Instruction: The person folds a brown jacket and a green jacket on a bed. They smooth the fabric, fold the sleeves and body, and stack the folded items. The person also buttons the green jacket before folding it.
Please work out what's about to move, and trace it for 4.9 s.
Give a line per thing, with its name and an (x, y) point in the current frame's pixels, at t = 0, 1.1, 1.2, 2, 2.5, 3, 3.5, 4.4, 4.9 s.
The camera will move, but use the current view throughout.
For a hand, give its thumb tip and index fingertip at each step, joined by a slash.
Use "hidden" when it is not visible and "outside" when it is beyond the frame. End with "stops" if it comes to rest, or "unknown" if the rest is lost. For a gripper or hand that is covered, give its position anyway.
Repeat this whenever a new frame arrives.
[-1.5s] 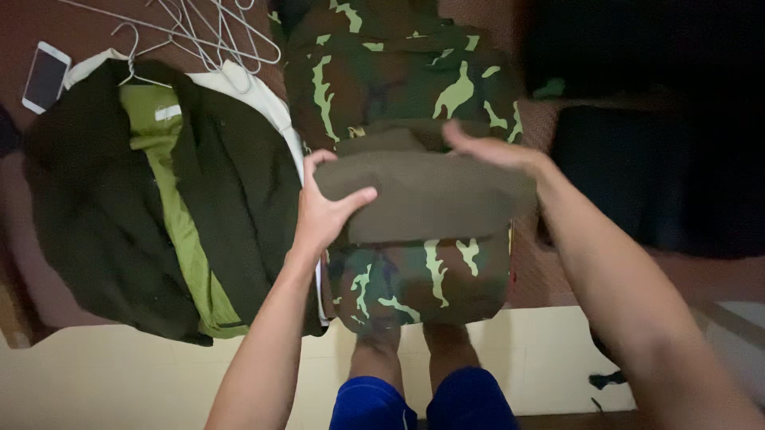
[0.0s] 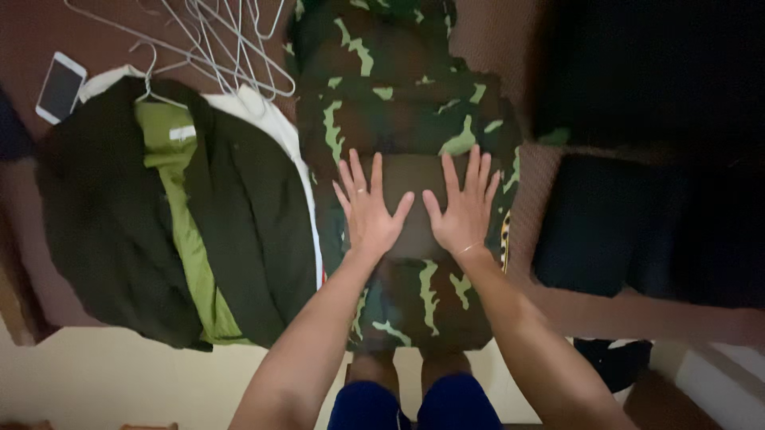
brown folded jacket: (414, 205) (417, 191) (417, 191) (410, 206) (415, 206) (538, 253) (593, 216) (604, 213) (601, 216)
left hand: (411, 193)/(375, 151) (413, 179)/(399, 141) (409, 177)/(393, 140) (371, 182)/(342, 181) (385, 193)/(373, 172) (581, 217)/(544, 161) (659, 187)/(650, 149) (618, 210)/(618, 175) (604, 200)/(603, 169)
right hand: (426, 190)/(451, 153) (434, 177)/(440, 146) (430, 177)/(437, 144) (443, 206)/(475, 177) (471, 201)/(501, 173) (571, 301)/(564, 276) (579, 266)/(570, 250) (594, 230)/(616, 215) (600, 204)/(614, 187)

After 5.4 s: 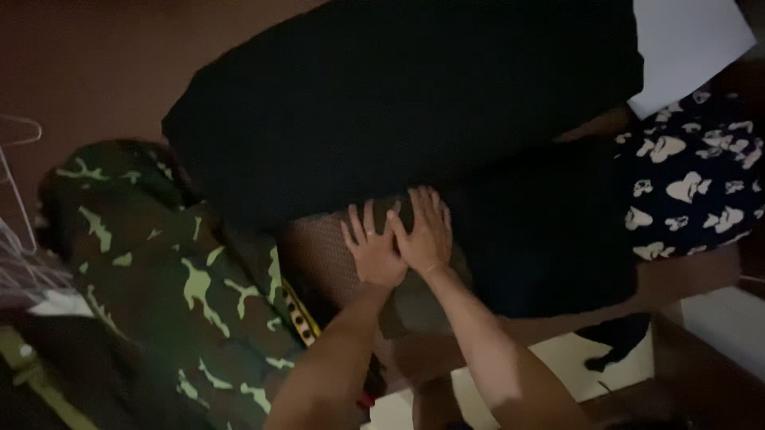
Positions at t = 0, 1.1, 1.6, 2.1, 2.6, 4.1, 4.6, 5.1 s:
dark green jacket with lime lining: (66, 380) (66, 380) (66, 380) (66, 380) (66, 380) (87, 400) (108, 380) (112, 403)
white wire hanger: (11, 321) (11, 321) (11, 321) (11, 321) (11, 321) (11, 321) (11, 321) outside
left hand: (412, 234)/(391, 200) (420, 258)/(400, 220) (311, 369)/(297, 343) (265, 389)/(236, 365) (239, 428)/(243, 414) (59, 414)/(53, 411) (138, 329)/(121, 299) outside
right hand: (389, 214)/(413, 187) (395, 317)/(426, 271) (368, 338)/(383, 304) (289, 365)/(300, 317) (299, 332)/(306, 291) (146, 373)/(123, 338) (168, 325)/(157, 308) (168, 365)/(187, 339)

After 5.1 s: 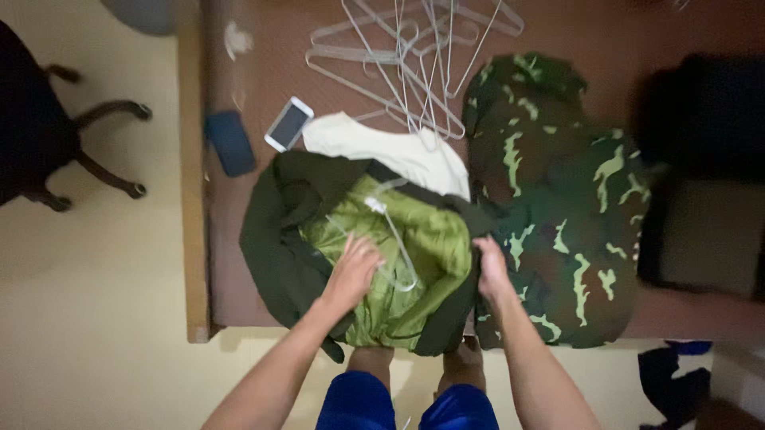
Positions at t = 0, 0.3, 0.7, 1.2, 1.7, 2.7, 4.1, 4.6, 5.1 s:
dark green jacket with lime lining: (368, 251) (352, 289) (382, 328) (355, 340) (360, 386) outside outside (565, 243) (522, 227)
white wire hanger: (380, 239) (403, 297) (427, 143) (450, 195) (450, 195) hidden hidden hidden hidden
left hand: (378, 264)/(383, 258) (352, 282)/(359, 281) (460, 132)/(448, 109) (491, 327)/(497, 304) (417, 394)/(437, 357) (430, 422)/(436, 390) outside (486, 295)/(467, 286) (439, 322)/(405, 335)
right hand: (476, 240)/(480, 232) (440, 303)/(431, 293) (449, 350)/(442, 339) (453, 375)/(450, 361) (458, 396)/(463, 364) outside outside (620, 330)/(612, 326) (566, 348)/(566, 348)

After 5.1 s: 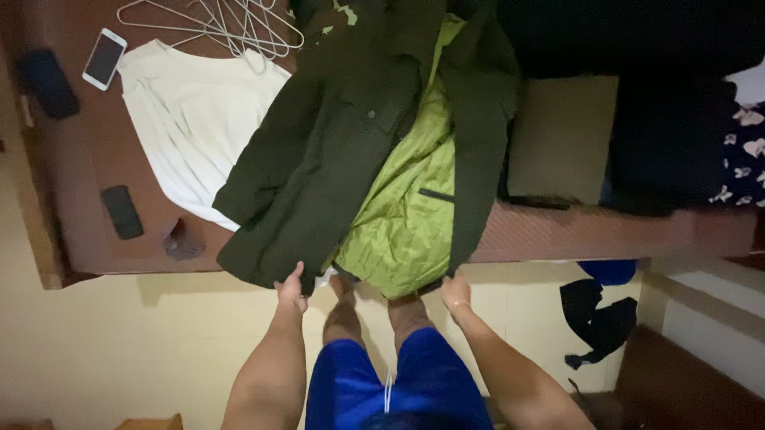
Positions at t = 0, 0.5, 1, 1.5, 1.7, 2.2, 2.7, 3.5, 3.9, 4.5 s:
dark green jacket with lime lining: (382, 149) (381, 161) (328, 245) (327, 287) (325, 286) (333, 283) (354, 328) (400, 365) (393, 344) (396, 322)
left hand: (302, 260)/(279, 278) (276, 272)/(278, 271) (271, 355)/(281, 325) (256, 357)/(267, 348) (262, 349)/(267, 353) (284, 334)/(291, 328) (370, 400)/(364, 407) outside/(387, 417) (371, 404)/(384, 410) (401, 415)/(393, 399)
right hand: (444, 272)/(448, 272) (476, 284)/(467, 280) (370, 366)/(367, 344) (354, 408)/(359, 380) (373, 400)/(372, 379) (398, 388)/(407, 359) (390, 409)/(390, 391) outside outside (412, 397)/(418, 391)

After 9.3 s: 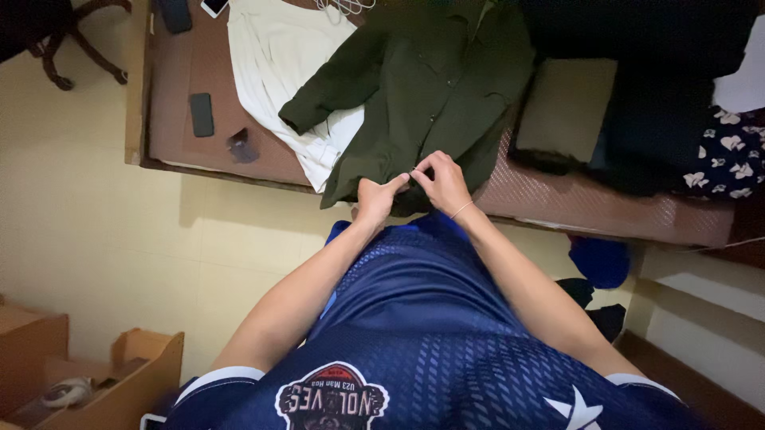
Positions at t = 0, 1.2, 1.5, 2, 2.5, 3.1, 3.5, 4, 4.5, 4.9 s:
dark green jacket with lime lining: (428, 104) (426, 104) (426, 106) (425, 106) (425, 110) (428, 115) (429, 119) (434, 125) (438, 131) (450, 126)
left hand: (407, 175)/(403, 179) (406, 171)/(403, 173) (412, 174)/(405, 185) (412, 173)/(398, 185) (379, 179)/(371, 183) (377, 179)/(357, 159) (423, 170)/(411, 165) (414, 172)/(401, 169) (399, 171)/(387, 171) (408, 191)/(400, 168)
right hand: (415, 173)/(423, 172) (418, 164)/(423, 164) (419, 171)/(427, 169) (438, 152)/(444, 148) (465, 124)/(467, 124) (412, 163)/(419, 163) (433, 156)/(437, 152) (481, 122)/(489, 122) (512, 112)/(518, 113) (496, 137)/(499, 134)

